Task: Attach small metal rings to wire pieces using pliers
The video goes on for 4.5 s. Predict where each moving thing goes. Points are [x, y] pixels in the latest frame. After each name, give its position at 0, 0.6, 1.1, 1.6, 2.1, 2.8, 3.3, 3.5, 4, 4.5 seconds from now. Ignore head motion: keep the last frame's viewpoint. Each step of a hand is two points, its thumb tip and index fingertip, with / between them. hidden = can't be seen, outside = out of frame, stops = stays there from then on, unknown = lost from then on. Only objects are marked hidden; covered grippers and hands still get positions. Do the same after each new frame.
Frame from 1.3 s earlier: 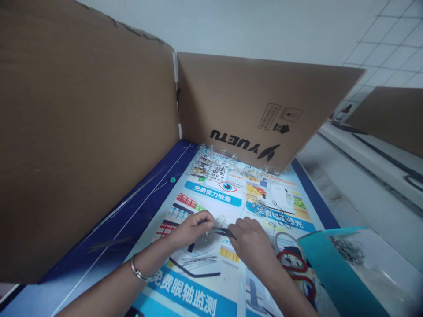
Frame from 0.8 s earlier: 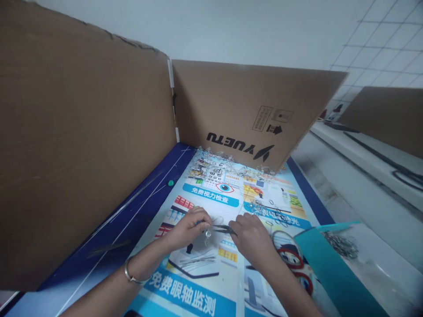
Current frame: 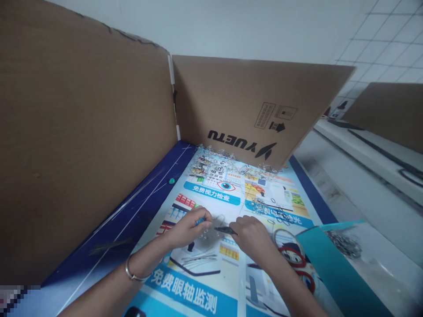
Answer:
left hand: [209, 221]/[210, 227] [209, 218]/[209, 224] [206, 214]/[206, 220] [206, 215]/[206, 221] [208, 219]/[208, 225] [210, 220]/[212, 226] [214, 224]/[211, 232] [214, 225]/[212, 233] [216, 229]/[215, 236] [217, 235]/[218, 227]
right hand: [236, 232]/[235, 234] [230, 232]/[233, 234] [228, 231]/[230, 234] [229, 233]/[232, 234] [230, 231]/[229, 230] [235, 229]/[236, 230] [234, 234]/[234, 234] [233, 235]/[233, 235] [231, 240]/[231, 240] [228, 231]/[229, 237]

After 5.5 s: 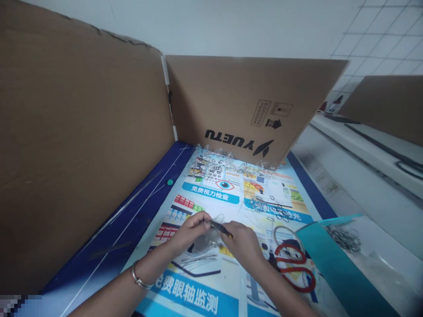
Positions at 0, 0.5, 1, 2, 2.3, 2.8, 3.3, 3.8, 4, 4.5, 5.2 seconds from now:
small black pliers: [222, 229] [222, 229] [221, 228] [222, 228] [222, 229] [222, 228] [221, 230] [220, 231] [221, 233] [233, 226] [220, 228]
left hand: [211, 224]/[211, 226] [212, 226]/[210, 229] [210, 229]/[208, 227] [210, 227]/[206, 221] [212, 230]/[208, 223] [211, 228]/[213, 226] [209, 231]/[209, 233] [208, 234]/[206, 236] [208, 235]/[206, 237] [205, 229]/[206, 229] [204, 229]/[207, 230]
right hand: [224, 232]/[222, 235] [224, 233]/[222, 237] [227, 232]/[224, 232] [221, 234]/[228, 243] [224, 232]/[222, 234] [225, 231]/[223, 236] [225, 233]/[222, 235] [223, 235]/[222, 241] [222, 237]/[224, 245] [235, 229]/[233, 230] [230, 232]/[229, 230]

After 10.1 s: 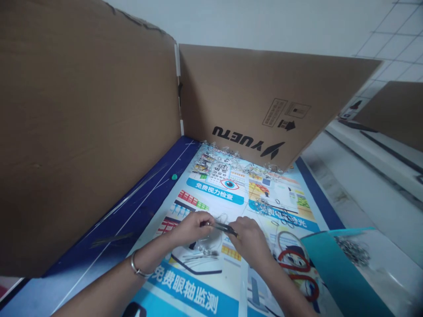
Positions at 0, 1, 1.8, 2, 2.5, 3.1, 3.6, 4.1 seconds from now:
small black pliers: [226, 228] [226, 235] [223, 242] [223, 241] [223, 236] [223, 238] [224, 238] [226, 234]
thin wire piece with small metal rings: [214, 227] [215, 235] [213, 242] [213, 243] [213, 235] [213, 237] [214, 237] [216, 230]
left hand: [210, 229]/[213, 232] [212, 242]/[211, 242] [210, 252]/[208, 250] [210, 252]/[208, 251] [211, 240]/[209, 241] [210, 243]/[210, 246] [209, 242]/[209, 245] [212, 235]/[212, 237]
right hand: [230, 230]/[233, 235] [230, 237]/[227, 237] [227, 242]/[225, 244] [228, 241]/[225, 243] [223, 239]/[225, 244] [225, 244]/[223, 241] [228, 240]/[226, 240] [225, 237]/[223, 241]

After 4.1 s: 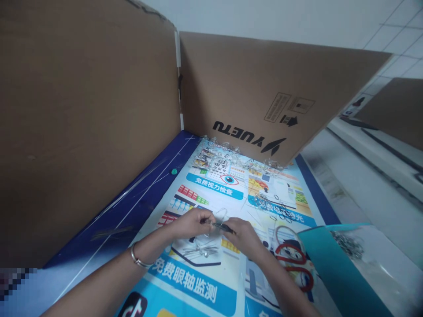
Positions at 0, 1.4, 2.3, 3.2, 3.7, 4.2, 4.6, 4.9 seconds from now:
small black pliers: [225, 228] [223, 224] [224, 225] [224, 222] [227, 222] [231, 216] stops
left hand: [212, 229]/[212, 231] [206, 222]/[207, 225] [206, 223]/[208, 225] [207, 218]/[206, 220] [207, 211]/[204, 216] [213, 216]/[208, 219] [215, 223]/[211, 225] [215, 230]/[214, 231]
right hand: [224, 230]/[223, 234] [227, 228]/[225, 229] [225, 230]/[224, 231] [225, 225]/[226, 230] [218, 229]/[217, 229] [224, 220]/[225, 226] [226, 219]/[224, 222] [225, 222]/[226, 226]

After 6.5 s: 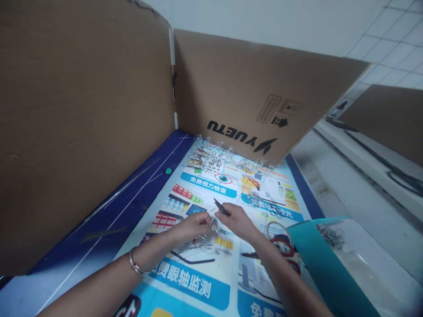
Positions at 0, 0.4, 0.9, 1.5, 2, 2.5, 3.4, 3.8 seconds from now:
small black pliers: [221, 209] [222, 212] [224, 212] [225, 211] [223, 212] [222, 215] [213, 222] [213, 222]
thin wire piece with small metal rings: [213, 223] [211, 221] [212, 222] [214, 220] [213, 222] [207, 213] stops
left hand: [212, 231]/[211, 229] [210, 230]/[208, 229] [210, 224]/[207, 225] [215, 222]/[210, 231] [212, 225]/[209, 227] [205, 205]/[204, 215] [205, 210]/[208, 216] [205, 211]/[208, 216]
right hand: [218, 214]/[224, 220] [215, 213]/[218, 218] [216, 216]/[218, 218] [216, 216]/[218, 219] [215, 218]/[216, 220] [218, 217]/[216, 214] [217, 226]/[215, 222] [217, 226]/[216, 223]

